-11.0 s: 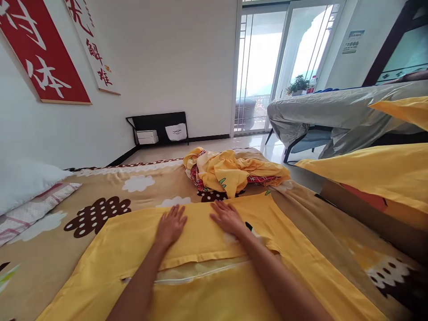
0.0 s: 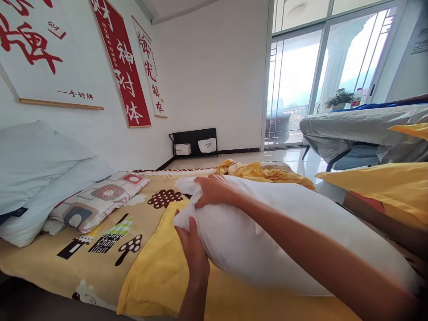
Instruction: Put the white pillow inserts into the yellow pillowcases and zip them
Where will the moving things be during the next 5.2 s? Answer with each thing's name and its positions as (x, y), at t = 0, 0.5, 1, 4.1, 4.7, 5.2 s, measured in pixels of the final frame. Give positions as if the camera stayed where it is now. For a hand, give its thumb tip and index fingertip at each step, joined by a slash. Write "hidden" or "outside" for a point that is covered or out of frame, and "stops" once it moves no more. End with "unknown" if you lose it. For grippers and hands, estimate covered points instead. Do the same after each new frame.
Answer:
yellow pillowcase: (171, 276) (171, 276) (171, 276) (210, 260) (209, 272) (203, 268)
white pillow insert: (284, 232) (285, 237) (296, 226) hidden (312, 233) (310, 241)
left hand: (190, 219)/(183, 213) (194, 203)/(198, 200) unknown
right hand: (197, 207)/(195, 186) (195, 199)/(219, 199) (206, 203)/(197, 179) unknown

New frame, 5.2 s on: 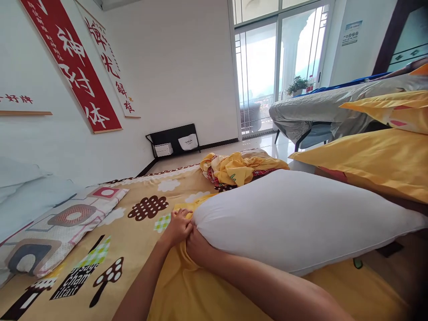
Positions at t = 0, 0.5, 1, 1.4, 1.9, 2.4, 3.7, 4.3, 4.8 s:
yellow pillowcase: (194, 285) (189, 281) (186, 278) (188, 278) (191, 276) (194, 269) (219, 267) (216, 267) (191, 251)
white pillow insert: (294, 221) (297, 225) (301, 223) (304, 230) (303, 227) (312, 228) (313, 219) (322, 219) (301, 245)
left hand: (191, 225)/(191, 232) (188, 225)/(187, 225) (200, 212)/(194, 216) (201, 219)/(199, 218) (202, 209)/(201, 211) (209, 199)/(211, 197) (221, 225)/(214, 239) (226, 211)/(221, 225) unknown
right hand: (189, 246)/(188, 241) (188, 248)/(186, 241) (199, 265)/(193, 252) (218, 285)/(206, 256) (221, 278)/(215, 271) (218, 283)/(212, 273) (237, 262)/(225, 259) (252, 239)/(247, 239) (227, 193)/(231, 191)

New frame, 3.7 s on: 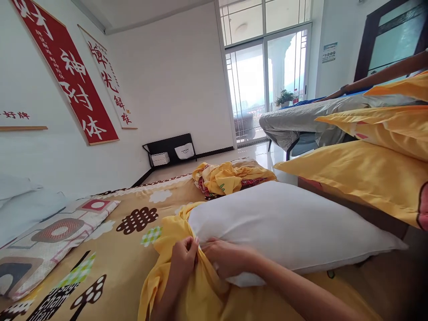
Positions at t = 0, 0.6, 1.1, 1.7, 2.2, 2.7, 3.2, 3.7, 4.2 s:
yellow pillowcase: (194, 281) (188, 281) (165, 265) (138, 247) (131, 269) (104, 288) (134, 286) (148, 232) (150, 238)
white pillow insert: (284, 229) (289, 229) (276, 256) (276, 245) (282, 256) (290, 257) (285, 252) (289, 235) (279, 231)
left hand: (198, 237)/(192, 252) (202, 223)/(197, 237) unknown
right hand: (213, 276)/(202, 272) (226, 251)/(223, 251) (209, 204)/(214, 202) (202, 190)/(211, 196) (200, 229)/(217, 234) (189, 208)/(184, 197) (186, 214)/(197, 218) (198, 163)/(215, 169) (205, 163)/(213, 171)

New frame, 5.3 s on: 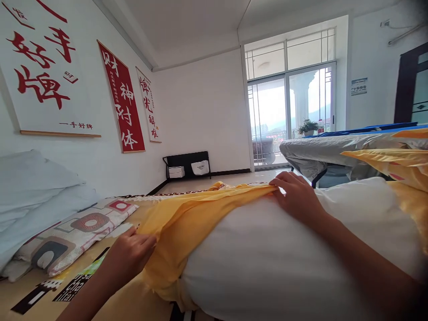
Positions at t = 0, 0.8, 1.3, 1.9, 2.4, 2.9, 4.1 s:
yellow pillowcase: (181, 234) (168, 239) (170, 243) (163, 239) (170, 236) (166, 239) hidden
left hand: (152, 242)/(148, 253) (135, 221)/(130, 217) (160, 225)/(161, 225) (141, 202)/(142, 205) (170, 192)/(170, 194) (173, 196)/(175, 199) unknown
right hand: (273, 187)/(269, 190) (222, 217)/(228, 209) (221, 225)/(221, 207) (222, 235)/(207, 223) (223, 227)/(215, 224) (213, 240)/(206, 212) (216, 226)/(197, 225)

